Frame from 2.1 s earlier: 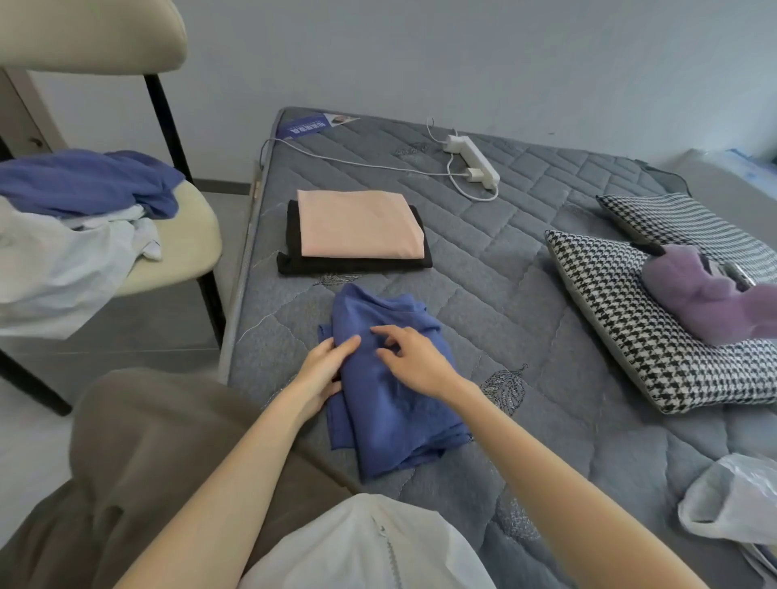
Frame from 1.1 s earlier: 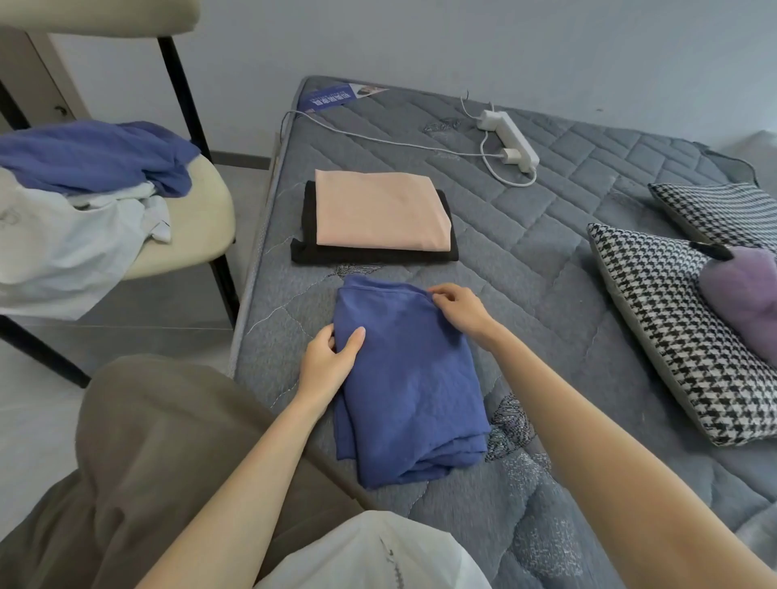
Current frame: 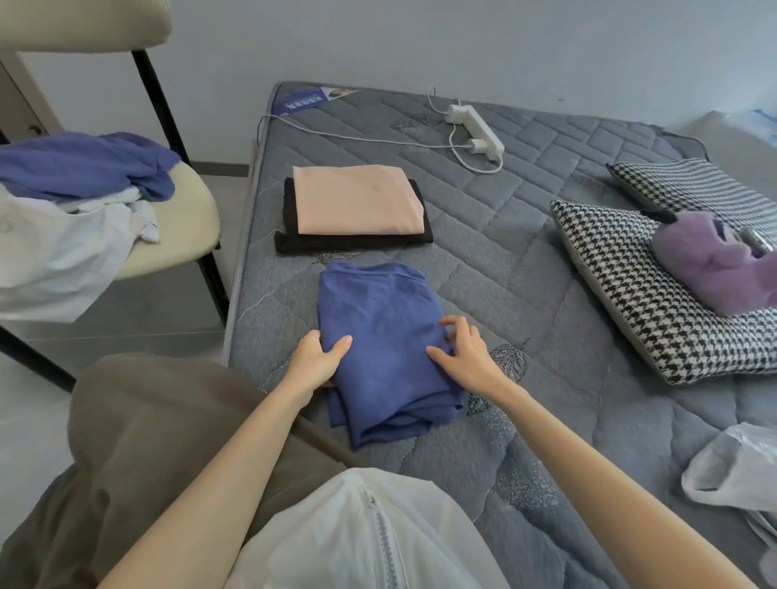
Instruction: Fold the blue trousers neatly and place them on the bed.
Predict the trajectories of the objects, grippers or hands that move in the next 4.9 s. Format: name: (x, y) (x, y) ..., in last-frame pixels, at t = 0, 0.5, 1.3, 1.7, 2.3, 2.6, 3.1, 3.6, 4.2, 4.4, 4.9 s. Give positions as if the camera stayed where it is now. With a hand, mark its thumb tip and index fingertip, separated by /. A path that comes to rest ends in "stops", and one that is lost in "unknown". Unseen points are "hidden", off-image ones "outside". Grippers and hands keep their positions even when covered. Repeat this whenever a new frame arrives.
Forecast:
plain blue trousers: (387, 352) (385, 352) (384, 279) (358, 162) (347, 177) (354, 183) (355, 170) (349, 164) (347, 158) (353, 158) (357, 178)
left hand: (349, 336)/(337, 339) (347, 315)/(328, 332) (348, 231)/(347, 233) (319, 147)/(307, 157) (341, 187)/(336, 187) (332, 170)/(323, 177) (333, 162)/(353, 176) (328, 164)/(354, 176) (325, 160)/(353, 173) (337, 166)/(362, 176) (313, 167)/(319, 178)
right hand: (429, 351)/(439, 327) (415, 316)/(429, 334) (402, 242)/(405, 239) (353, 114)/(351, 112) (347, 149)/(350, 137) (409, 175)/(421, 190) (416, 168)/(410, 194) (406, 145)/(402, 177) (397, 143)/(389, 147) (400, 143)/(424, 134) (402, 161)/(427, 192)

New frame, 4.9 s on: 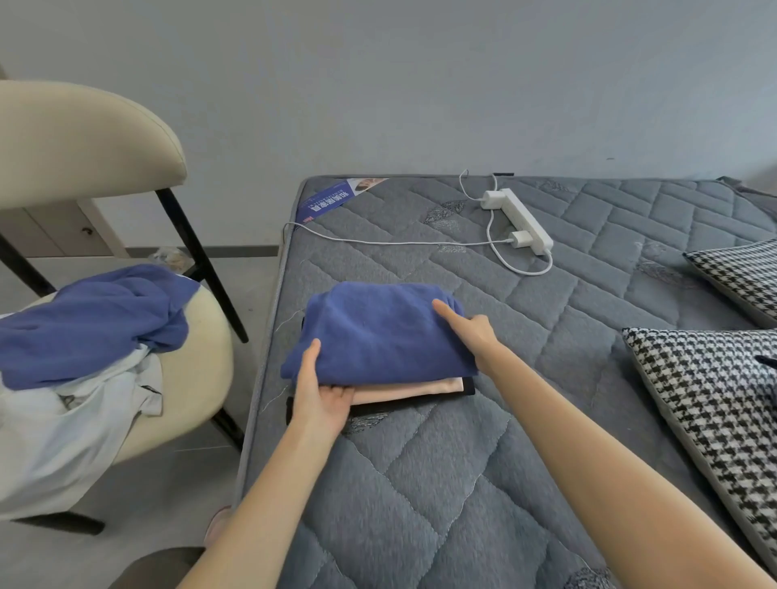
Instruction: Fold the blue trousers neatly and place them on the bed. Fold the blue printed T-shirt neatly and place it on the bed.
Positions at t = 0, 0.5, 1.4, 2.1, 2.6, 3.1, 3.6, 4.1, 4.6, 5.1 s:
plain blue trousers: (381, 334) (383, 332) (374, 344) (371, 350) stops
blue printed T-shirt: (97, 323) (97, 323) (97, 323) (97, 323) (97, 323) (97, 323) (97, 323) (97, 323) (63, 318) outside
left hand: (327, 337)/(336, 337) (334, 288)/(341, 309) (295, 321)/(275, 312) (368, 330)/(347, 303) (322, 336)/(309, 312) (195, 348)/(186, 318) (26, 420)/outside (61, 430)/(40, 397) (34, 422)/(4, 388) outside
right hand: (435, 303)/(465, 324) (432, 317)/(456, 315) (445, 315)/(447, 289) (398, 330)/(403, 305) (431, 325)/(438, 301) (328, 308)/(324, 282) (165, 347)/(161, 326) (75, 374)/(69, 347) (32, 293)/(17, 301) outside

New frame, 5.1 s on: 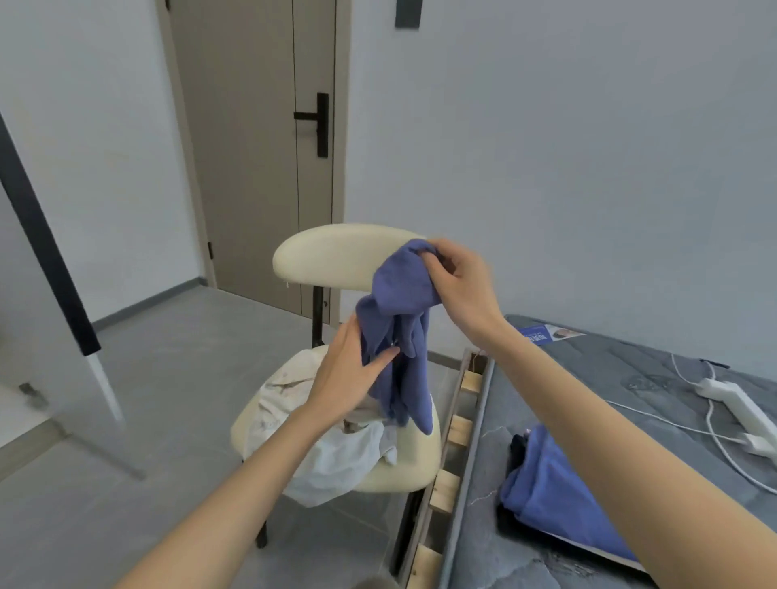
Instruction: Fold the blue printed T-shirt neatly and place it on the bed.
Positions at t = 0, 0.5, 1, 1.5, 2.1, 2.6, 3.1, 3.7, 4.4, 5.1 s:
blue printed T-shirt: (401, 328) (444, 412) (409, 414) (424, 428) (418, 447) (385, 447) (442, 470) (423, 445) (392, 444) (304, 415)
left hand: (395, 341)/(382, 316) (424, 198)/(460, 192) (358, 200)/(380, 201) (375, 292)/(356, 227) (400, 279)/(431, 275) (316, 296)/(321, 293) (478, 400)/(433, 317) (383, 265)/(383, 297) (330, 206)/(344, 234) (160, 217)/(163, 260)
right hand: (426, 252)/(405, 250) (523, 189)/(515, 220) (507, 326)/(502, 327) (484, 280)/(465, 293) (467, 362)/(474, 360) (495, 333)/(467, 325) (472, 312)/(466, 326) (453, 336)/(461, 344) (498, 401)/(491, 395) (472, 238)/(452, 241)

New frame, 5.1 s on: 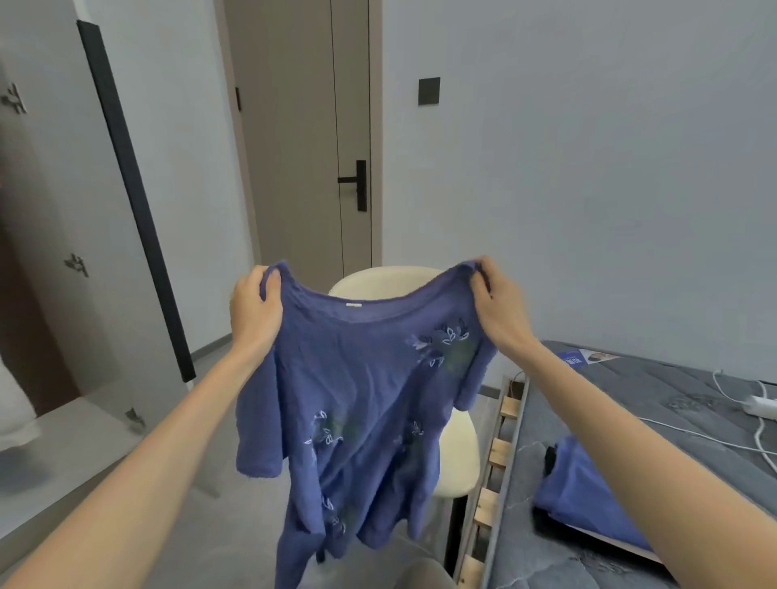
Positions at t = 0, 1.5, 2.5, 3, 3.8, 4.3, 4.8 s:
blue printed T-shirt: (362, 413) (596, 426) outside outside outside outside outside
left hand: (273, 271)/(275, 297) (450, 151)/(461, 171) (763, 254)/(748, 281) (698, 448)/(697, 465) (667, 472)/(655, 476) (730, 577)/(732, 573) outside
right hand: (478, 271)/(464, 274) outside outside outside outside outside outside

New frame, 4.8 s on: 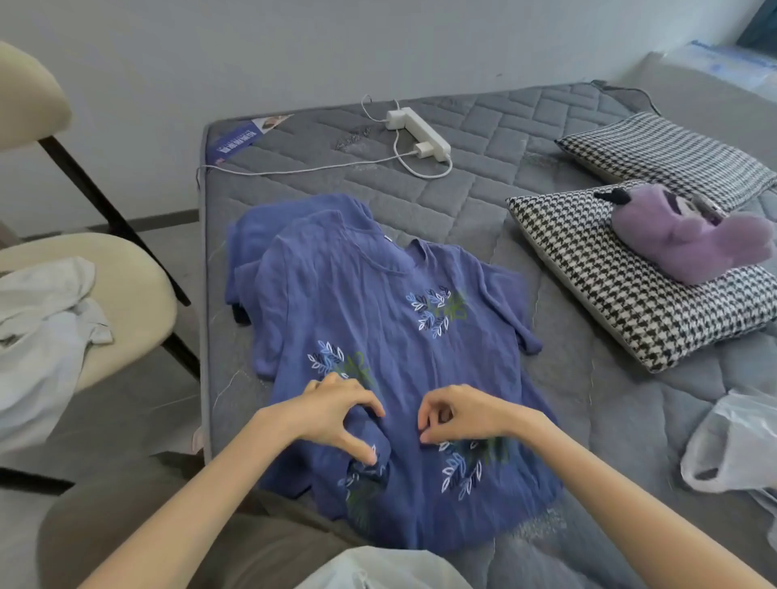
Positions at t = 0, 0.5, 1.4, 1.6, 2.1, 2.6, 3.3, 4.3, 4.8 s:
blue printed T-shirt: (398, 370) (395, 370) (390, 355) (383, 351) (389, 363) (398, 360) (400, 400) (386, 361) (385, 362)
left hand: (378, 458)/(385, 413) (323, 393)/(321, 401) (286, 386)/(290, 381) (258, 355)/(268, 357) (297, 400)/(293, 326) (246, 327)/(257, 331) (290, 319)/(282, 329) (272, 346)/(266, 361) (265, 335)/(271, 336)
right hand: (420, 443)/(421, 430) (445, 429)/(443, 431) (421, 437)/(421, 433) (457, 386)/(445, 386) (467, 422)/(472, 355) (601, 365)/(578, 364) (433, 525)/(446, 515) (481, 505)/(485, 453) (488, 446)/(513, 446)

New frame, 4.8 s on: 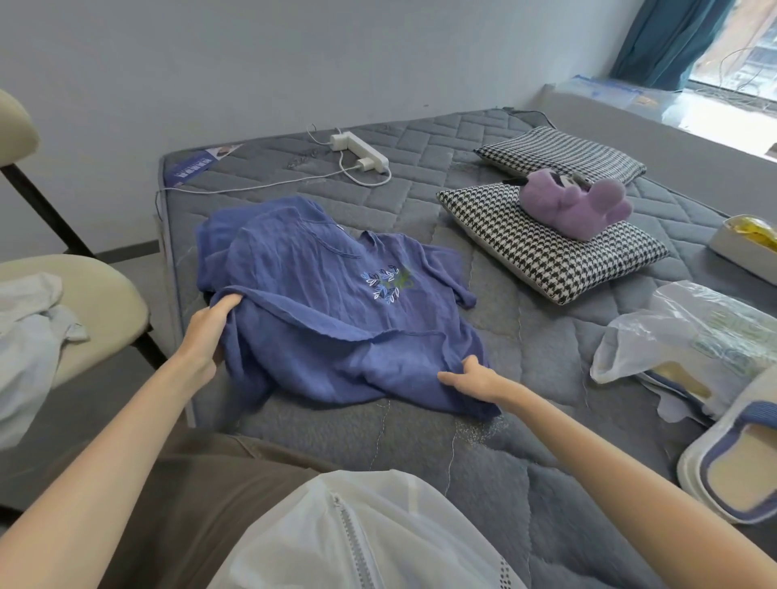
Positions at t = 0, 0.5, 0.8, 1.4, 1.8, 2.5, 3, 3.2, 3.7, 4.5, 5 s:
blue printed T-shirt: (346, 316) (346, 315) (352, 327) (349, 320) (351, 327) (347, 324) (352, 324) (351, 324) (350, 325) (350, 325) (355, 333)
left hand: (240, 293)/(245, 300) (249, 292)/(256, 303) (280, 349)/(287, 367) (253, 303)/(251, 299) (248, 337)/(225, 341) (396, 366)/(387, 335) (397, 400)/(383, 356) (378, 398)/(385, 362) (353, 364)/(353, 340) (263, 342)/(251, 327) (229, 286)/(220, 292)
right hand: (440, 377)/(461, 377) (436, 343)/(436, 346) (468, 374)/(465, 375) (447, 324)/(451, 316) (459, 306)/(455, 303) (482, 342)/(501, 357) (527, 326)/(517, 345) (521, 351)/(521, 363) (410, 354)/(407, 336) (369, 330)/(363, 313) (287, 301)/(280, 273)

